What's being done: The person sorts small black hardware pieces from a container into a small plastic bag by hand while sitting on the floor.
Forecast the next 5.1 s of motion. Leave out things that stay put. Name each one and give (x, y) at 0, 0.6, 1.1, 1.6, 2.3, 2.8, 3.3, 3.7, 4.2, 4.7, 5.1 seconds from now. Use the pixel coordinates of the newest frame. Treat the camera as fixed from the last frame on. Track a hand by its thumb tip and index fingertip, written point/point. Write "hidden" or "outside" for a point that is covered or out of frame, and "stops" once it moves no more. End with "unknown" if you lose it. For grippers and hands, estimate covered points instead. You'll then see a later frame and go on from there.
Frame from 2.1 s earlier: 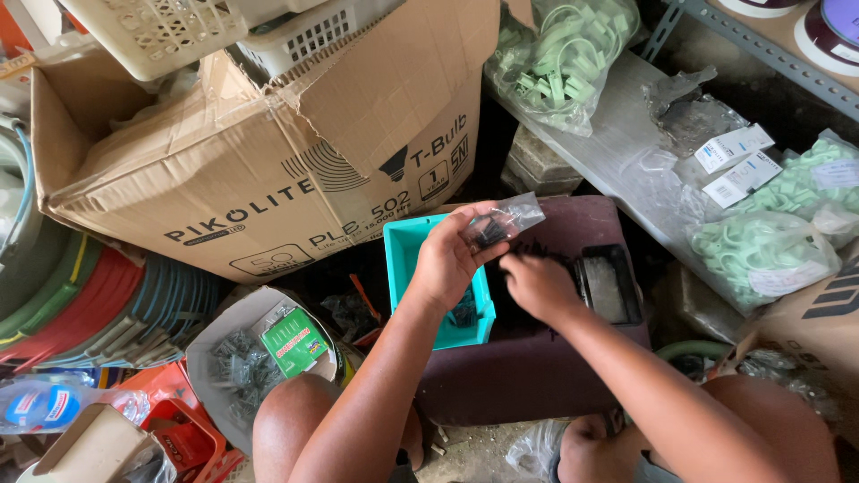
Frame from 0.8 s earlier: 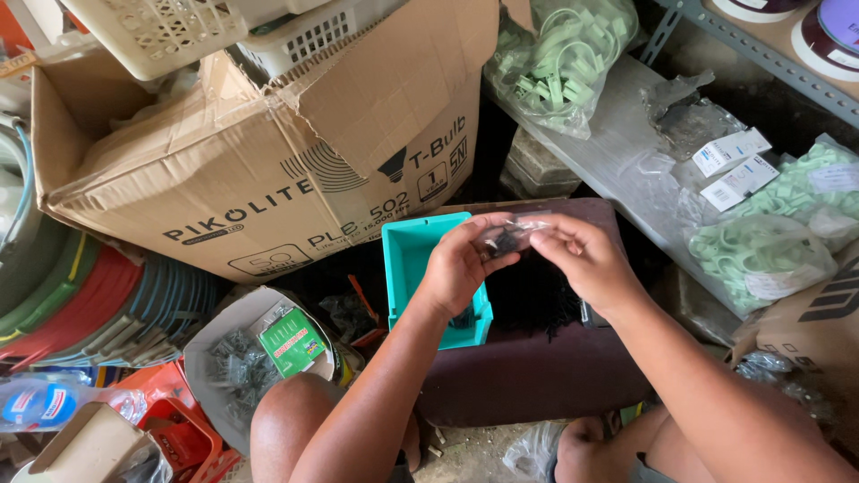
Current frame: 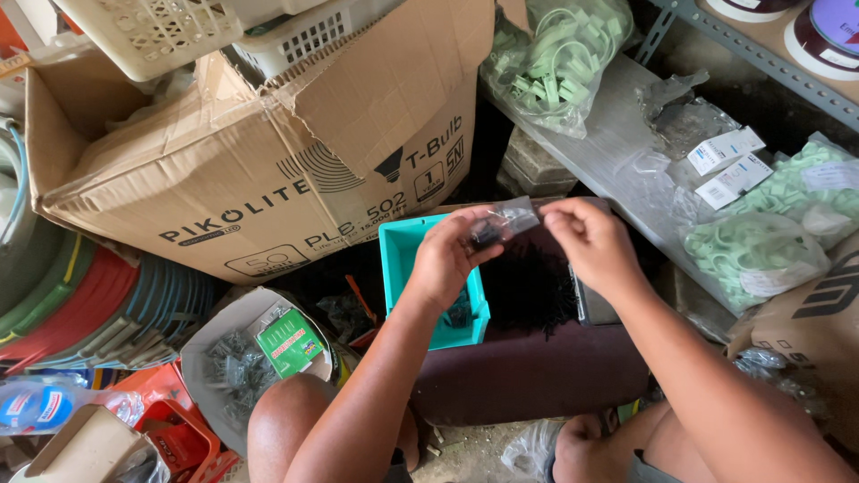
left hand: (470, 214)/(489, 211) (466, 214)/(489, 208) (464, 213)/(487, 208) (462, 211)/(487, 207) (474, 218)/(500, 212) (479, 221)/(503, 214) (485, 224)/(501, 222) (481, 223)/(498, 218) (465, 212)/(483, 204) stops
right hand: (550, 219)/(543, 213) (504, 319)/(509, 321) (513, 302)/(516, 300) (547, 211)/(546, 201) (541, 213)/(537, 205) (511, 245)/(504, 223) (530, 241)/(528, 227) (529, 244)/(532, 242) (528, 266)/(530, 268) (500, 292)/(511, 297) (521, 283)/(521, 280)

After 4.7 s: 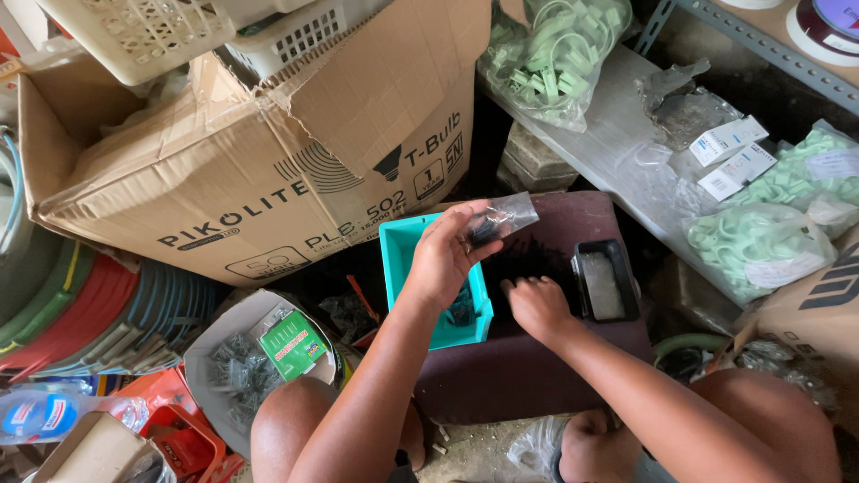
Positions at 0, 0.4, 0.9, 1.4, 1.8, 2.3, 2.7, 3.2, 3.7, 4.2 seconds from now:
small clear plastic bag of black hardware pieces: (499, 220) (499, 220) (508, 220) (513, 221) (518, 224) (515, 231) (515, 227) (505, 219) stops
left hand: (467, 211)/(487, 203) (467, 209)/(488, 204) (472, 211)/(491, 206) (482, 210)/(498, 203) (485, 216)/(504, 208) (491, 217)/(510, 208) (485, 217)/(502, 209) (472, 211)/(487, 203) stops
right hand: (503, 290)/(515, 295) (524, 281)/(524, 277) (565, 214)/(556, 203) (579, 208)/(583, 194) (556, 214)/(548, 210) (516, 239)/(505, 208) (545, 232)/(539, 221) (517, 266)/(517, 269) (516, 296)/(506, 283) (518, 298)/(505, 282)

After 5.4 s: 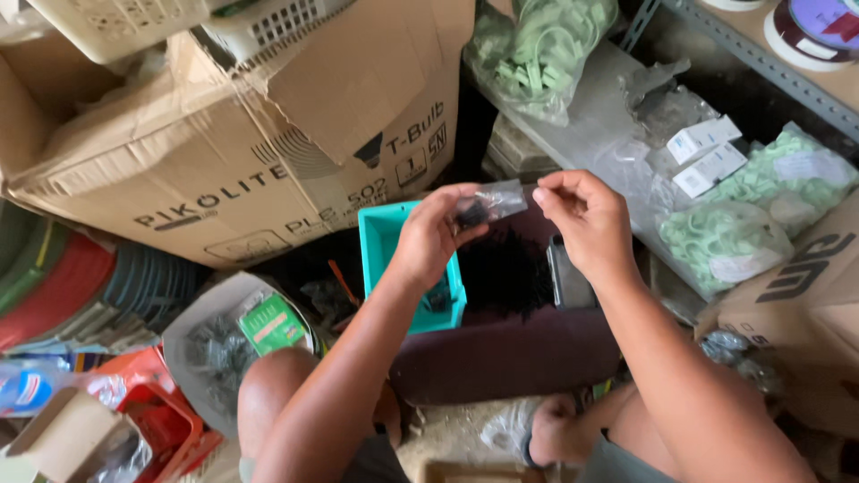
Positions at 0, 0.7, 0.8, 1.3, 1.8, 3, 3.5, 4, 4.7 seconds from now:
small clear plastic bag of black hardware pieces: (489, 204) (488, 193) (488, 197) (478, 203) (481, 210) (473, 195) (476, 195) (483, 195) (485, 209)
left hand: (453, 193)/(473, 188) (451, 190)/(477, 182) (450, 191)/(474, 183) (449, 194)/(474, 187) (457, 200)/(478, 192) (439, 189)/(456, 179) (444, 190)/(460, 179) (451, 191)/(469, 182) (462, 196)/(481, 187)
right hand: (540, 193)/(544, 182) (547, 186)/(538, 171) (539, 191)/(528, 176) (517, 193)/(503, 180) (493, 219)/(482, 202) (488, 271)/(493, 272) (508, 212)/(510, 203) (520, 188)/(519, 176) (488, 218)/(478, 197)

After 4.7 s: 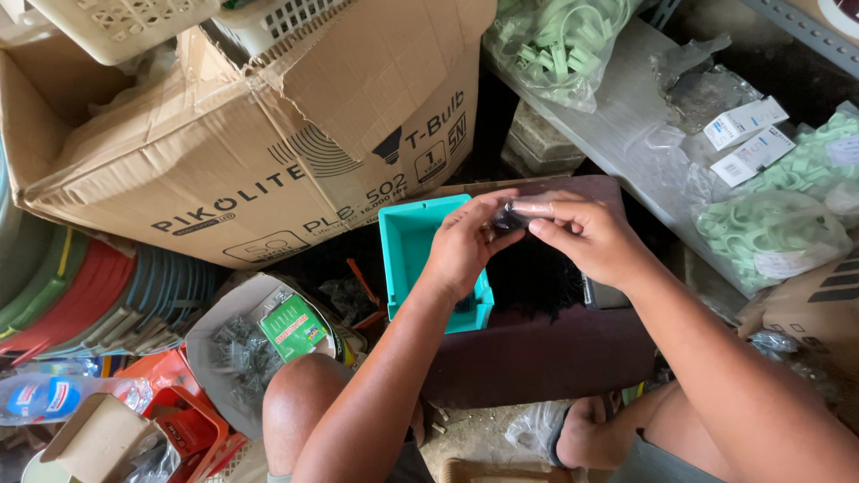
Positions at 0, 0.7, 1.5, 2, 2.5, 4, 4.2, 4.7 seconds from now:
small clear plastic bag of black hardware pieces: (517, 215) (504, 195) (506, 197) (507, 196) (507, 196) (518, 200) (516, 203) (514, 210)
left hand: (491, 200)/(511, 190) (468, 190)/(485, 180) (469, 189)/(487, 180) (469, 189)/(487, 180) (469, 190)/(486, 180) (478, 194)/(500, 182) (481, 195)/(504, 183) (487, 198)/(509, 187)
right hand: (521, 225)/(509, 202) (527, 245)/(526, 242) (513, 279)/(514, 283) (535, 264)/(528, 247) (539, 241)/(538, 244) (556, 185)/(551, 175) (544, 193)/(537, 179) (518, 214)/(510, 191)

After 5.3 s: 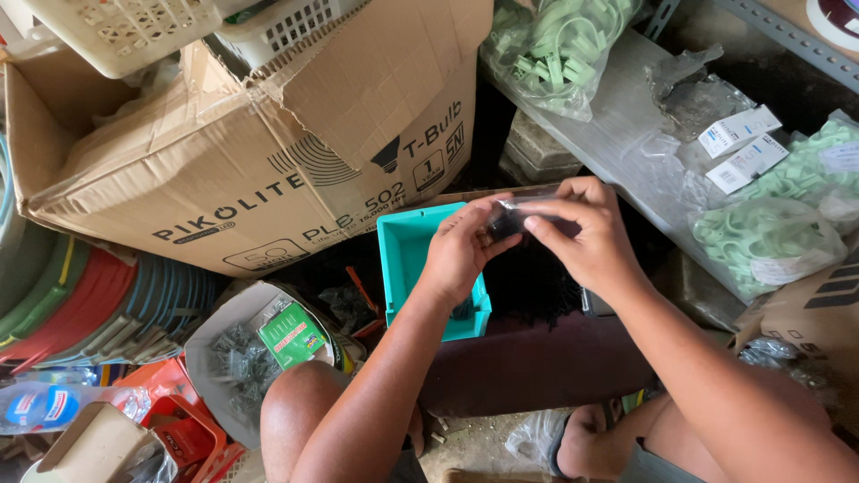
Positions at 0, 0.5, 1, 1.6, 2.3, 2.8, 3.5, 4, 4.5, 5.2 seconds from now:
small clear plastic bag of black hardware pieces: (518, 216) (515, 210) (505, 209) (505, 206) (508, 207) (510, 212) (510, 220) (517, 216) (504, 207) (502, 205)
left hand: (487, 206)/(506, 194) (477, 204)/(495, 192) (468, 201)/(486, 189) (468, 199)/(486, 188) (471, 202)/(491, 190) (478, 205)/(499, 192) (487, 211)/(507, 196) (484, 213)/(501, 202) (469, 203)/(482, 190) (467, 200)/(482, 190)
right hand: (529, 220)/(526, 203) (564, 193)/(556, 195) (508, 282)/(503, 284) (512, 288)/(507, 279) (566, 183)/(577, 171) (545, 199)/(536, 189) (517, 227)/(510, 210) (542, 211)/(540, 203) (511, 260)/(511, 266) (515, 292)/(514, 290)

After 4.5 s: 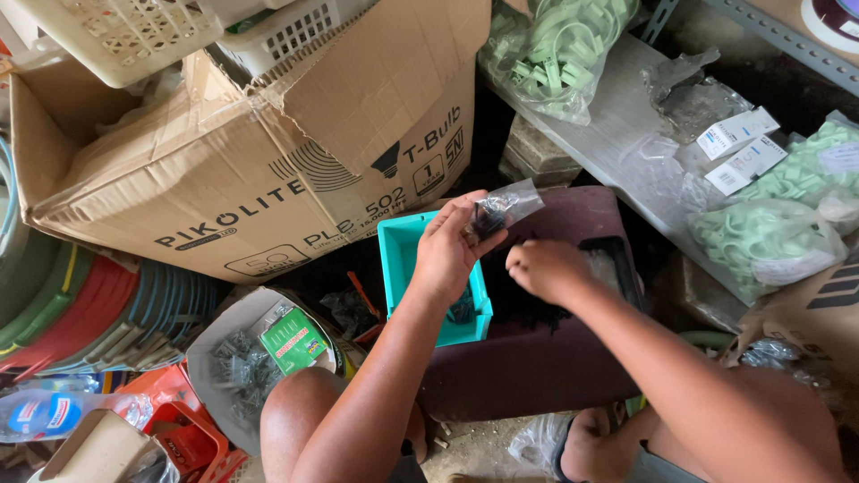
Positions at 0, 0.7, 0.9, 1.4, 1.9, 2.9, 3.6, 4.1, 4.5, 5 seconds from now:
left hand: (470, 206)/(483, 193) (467, 204)/(482, 193) (466, 202)/(481, 193) (470, 207)/(486, 196) (478, 210)/(494, 199) (483, 217)/(499, 207) (463, 207)/(484, 197) (462, 207)/(482, 197) (462, 205)/(483, 194) (456, 203)/(478, 192)
right hand: (513, 263)/(512, 268) (516, 295)/(515, 293) (509, 267)/(504, 262) (573, 188)/(575, 176) (541, 208)/(528, 193) (525, 221)/(522, 211) (550, 202)/(546, 197) (529, 272)/(530, 274) (519, 264)/(524, 262) (548, 204)/(541, 195)

